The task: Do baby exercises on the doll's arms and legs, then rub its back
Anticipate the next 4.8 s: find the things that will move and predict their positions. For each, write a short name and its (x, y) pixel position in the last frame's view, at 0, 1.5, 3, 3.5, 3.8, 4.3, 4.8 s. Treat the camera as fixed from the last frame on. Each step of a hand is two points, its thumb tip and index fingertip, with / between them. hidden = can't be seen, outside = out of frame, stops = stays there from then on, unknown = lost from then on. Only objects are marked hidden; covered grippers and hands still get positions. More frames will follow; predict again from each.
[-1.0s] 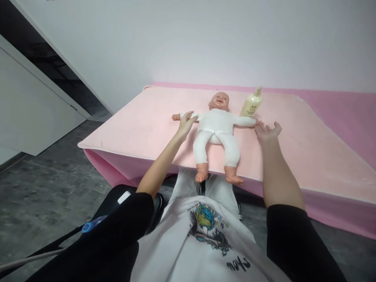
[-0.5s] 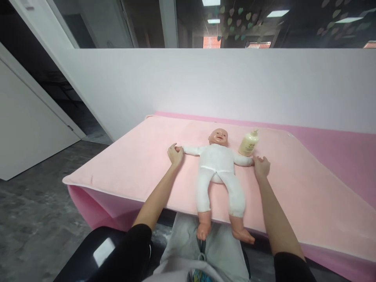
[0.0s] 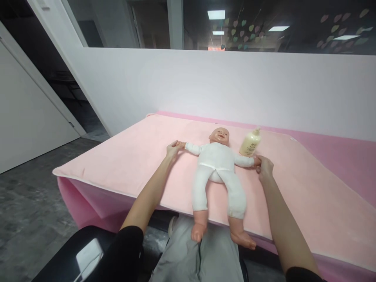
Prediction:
left hand: (184, 145)/(179, 140) (183, 143)/(179, 139) (178, 140)/(179, 141) (175, 143)/(177, 139) (180, 143)/(180, 143) (178, 141)/(179, 140) (176, 143)/(178, 140)
right hand: (257, 157)/(259, 158) (264, 156)/(264, 159) (264, 156)/(263, 157) (268, 157)/(265, 157) (264, 158)/(264, 156) (267, 153)/(264, 157) (277, 156)/(263, 156)

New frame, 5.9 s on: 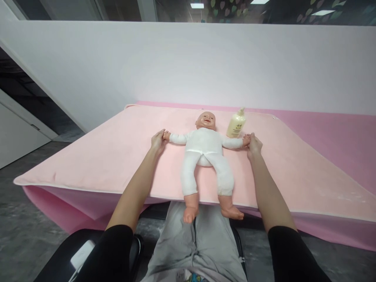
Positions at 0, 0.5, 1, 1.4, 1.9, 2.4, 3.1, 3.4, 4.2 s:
right hand: (252, 131)/(247, 136) (255, 137)/(248, 134) (249, 135)/(249, 134) (246, 134)/(249, 137) (241, 134)/(244, 135) (243, 137)/(245, 135) (243, 138)/(247, 134) (243, 139)/(247, 135) (245, 135)/(249, 137)

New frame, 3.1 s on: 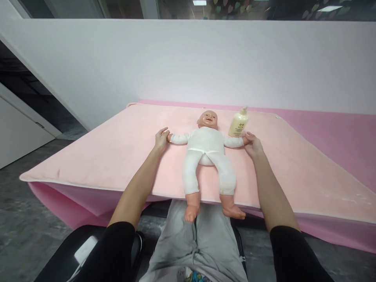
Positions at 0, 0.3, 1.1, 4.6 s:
left hand: (169, 131)/(168, 128) (169, 133)/(167, 127) (170, 134)/(169, 128) (203, 147)/(205, 138)

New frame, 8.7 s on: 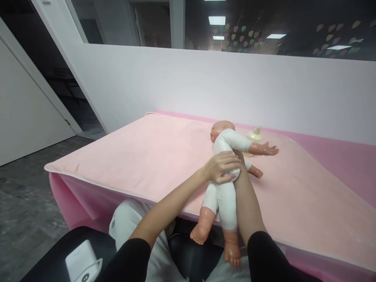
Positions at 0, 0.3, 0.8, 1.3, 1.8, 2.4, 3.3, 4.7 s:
baby doll with white cloth body: (226, 157) (212, 161) (210, 158) (210, 157) (213, 155) stops
left hand: (237, 178)/(243, 173) (210, 151)/(211, 156) (204, 150)/(199, 138) (199, 149)/(199, 144) (207, 152)/(209, 149) (211, 156)/(211, 155) (211, 154)/(215, 149) (212, 146)/(213, 146)

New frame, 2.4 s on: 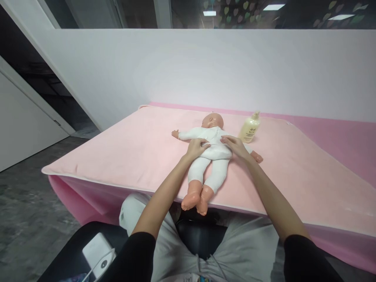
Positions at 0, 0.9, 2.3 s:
left hand: (210, 145)/(210, 144) (210, 143)/(213, 138) (211, 135)/(212, 135)
right hand: (223, 140)/(220, 138) (217, 146)/(216, 145) (221, 136)/(219, 134)

